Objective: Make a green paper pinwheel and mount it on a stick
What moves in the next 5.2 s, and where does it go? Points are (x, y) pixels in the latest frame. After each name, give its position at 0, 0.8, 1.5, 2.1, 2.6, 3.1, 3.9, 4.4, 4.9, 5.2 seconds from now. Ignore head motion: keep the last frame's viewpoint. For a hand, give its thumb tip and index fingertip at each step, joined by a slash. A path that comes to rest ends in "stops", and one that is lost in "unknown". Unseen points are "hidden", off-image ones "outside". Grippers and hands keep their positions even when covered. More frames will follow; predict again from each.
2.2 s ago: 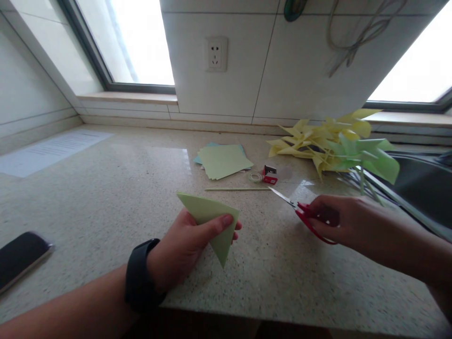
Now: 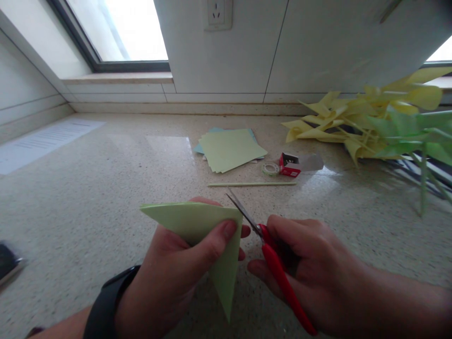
light green pinwheel paper: (203, 226) (203, 222) (205, 224) (211, 229) (219, 237) (222, 240) (227, 221) (234, 213) stops
red-handled scissors: (266, 241) (268, 239) (275, 199) (276, 210) (276, 207) (272, 199) (285, 199) stops
left hand: (240, 223)/(232, 224) (236, 220)/(225, 218) (230, 216)/(224, 212) (229, 215)/(229, 211) (225, 213)/(231, 211) (231, 216)/(236, 217) (242, 219)/(239, 197) (255, 234)/(240, 195) (252, 233)/(250, 209) (242, 226)/(244, 205)
right hand: (246, 261)/(269, 267) (246, 254)/(274, 266) (278, 211)/(289, 216) (283, 221)/(287, 210) (282, 211)/(278, 202) (279, 202)/(272, 200) (242, 270)/(247, 235) (263, 230)/(256, 236) (259, 233)/(281, 242) (259, 235)/(279, 237)

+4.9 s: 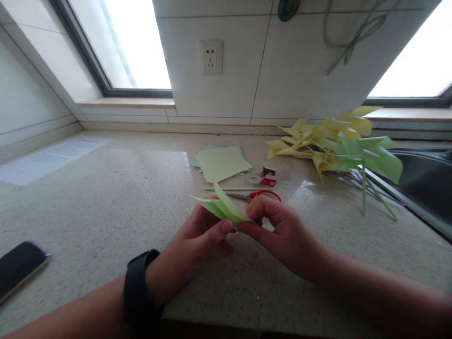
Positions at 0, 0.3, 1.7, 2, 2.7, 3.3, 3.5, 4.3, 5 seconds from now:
light green pinwheel paper: (223, 207) (224, 209) (234, 201) (232, 197) (226, 198) (223, 217) (224, 220) (227, 223) (231, 203)
left hand: (232, 221)/(233, 207) (227, 218)/(229, 205) (222, 208)/(212, 222) (214, 201)/(213, 214) (206, 190)/(212, 196) (202, 196)/(205, 189) (205, 192)/(209, 192) (205, 195)/(217, 193) (195, 193)/(218, 189)
right hand: (239, 223)/(253, 229) (239, 224)/(252, 226) (263, 188)/(267, 189) (266, 187)/(269, 189) (269, 198)/(272, 198) (272, 239)/(259, 232) (265, 259)/(248, 251) (255, 215)/(257, 200) (256, 207)/(265, 204)

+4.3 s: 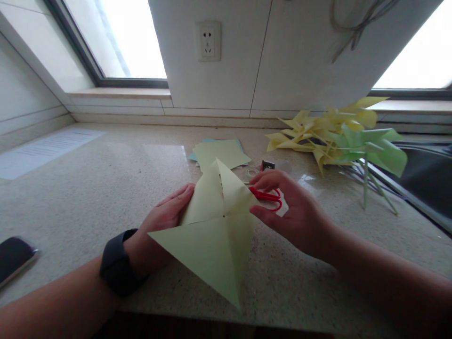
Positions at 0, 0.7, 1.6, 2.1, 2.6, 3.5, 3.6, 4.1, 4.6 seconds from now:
light green pinwheel paper: (223, 218) (228, 197) (230, 222) (230, 218) (233, 209) (227, 201) (228, 199) (226, 199) (226, 196)
red-handled scissors: (258, 194) (258, 194) (258, 194) (258, 194) (258, 194) (258, 194) (258, 194) (270, 196) (316, 183)
left hand: (200, 188)/(214, 186) (188, 186)/(214, 182) (218, 219)/(225, 199) (220, 212)/(220, 193) (224, 246)/(232, 227) (220, 230)/(221, 227) (221, 227)/(219, 224) (223, 218)/(215, 223) (218, 210)/(213, 215)
right hand: (253, 209)/(256, 194) (254, 201)/(264, 198) (249, 210)/(243, 200) (252, 204)/(247, 187) (249, 202)/(259, 182) (263, 184)/(268, 186) (264, 184)/(270, 189) (268, 206)/(267, 202) (325, 194)/(320, 188)

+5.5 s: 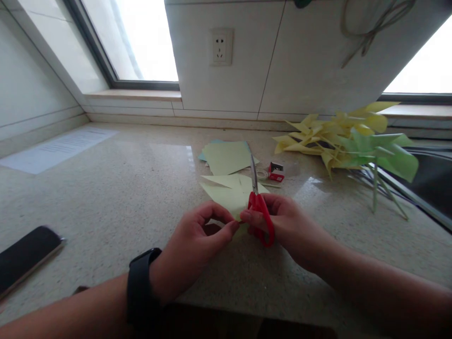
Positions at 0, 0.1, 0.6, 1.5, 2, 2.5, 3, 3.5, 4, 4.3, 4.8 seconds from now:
red-handled scissors: (256, 200) (259, 199) (263, 202) (265, 202) (266, 203) (264, 204) (266, 205) (263, 202) (281, 237) (290, 250) (290, 251)
left hand: (241, 223)/(231, 227) (243, 224)/(232, 227) (246, 232)/(233, 230) (243, 223)/(238, 231) (244, 227)/(237, 228) (245, 226)/(238, 229) (246, 230)/(239, 230) (243, 224)/(241, 225) (235, 210)/(232, 219) (234, 209)/(232, 217) (238, 210)/(237, 216)
right hand: (236, 217)/(248, 219) (238, 220)/(252, 220) (238, 222)/(256, 220) (240, 220)/(254, 219) (241, 221)/(254, 220) (238, 221)/(254, 222) (239, 222)/(255, 222) (247, 223)/(259, 226) (278, 263)/(297, 260) (287, 279)/(303, 269) (287, 281)/(304, 267)

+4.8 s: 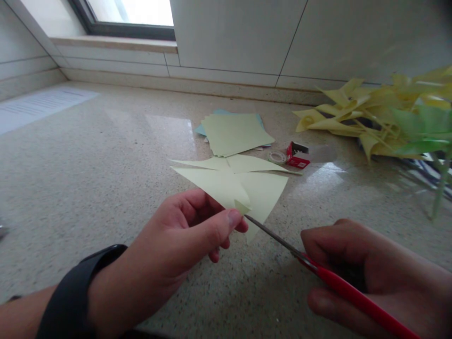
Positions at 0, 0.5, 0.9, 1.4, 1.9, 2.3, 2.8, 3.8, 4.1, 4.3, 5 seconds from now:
light green pinwheel paper: (236, 181) (234, 182) (233, 181) (228, 182) (229, 183) (226, 182) (223, 183) (226, 182) (224, 181) (225, 182) (219, 181)
red-handled scissors: (314, 266) (316, 266) (313, 264) (305, 257) stops
left hand: (246, 210)/(244, 217) (247, 213)/(244, 222) (246, 214)/(240, 223) (248, 212)/(238, 220) (245, 212)/(238, 222) (245, 214)/(238, 222) (245, 214)/(237, 222) (246, 211)/(238, 221) (245, 212)/(237, 224) (245, 211)/(237, 221) (245, 210)/(239, 221)
right hand: (308, 311)/(335, 293) (302, 314)/(333, 293) (304, 316)/(327, 294) (295, 301)/(321, 292) (290, 297)/(321, 285) (291, 296)/(323, 289) (295, 299)/(328, 290) (297, 308)/(323, 295) (299, 308)/(317, 294) (297, 303)/(323, 294) (298, 303)/(322, 292)

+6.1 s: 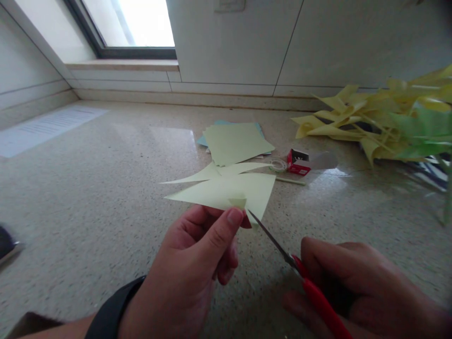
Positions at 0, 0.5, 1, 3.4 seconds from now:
light green pinwheel paper: (230, 186) (224, 185) (223, 185) (249, 204)
red-handled scissors: (301, 271) (296, 268) (296, 268) (330, 243)
left hand: (247, 207)/(242, 229) (250, 208)/(242, 225) (250, 210)/(241, 229) (267, 248)/(256, 226)
right hand: (277, 294)/(318, 313) (274, 287)/(315, 305) (275, 287)/(315, 308) (318, 267)/(311, 273)

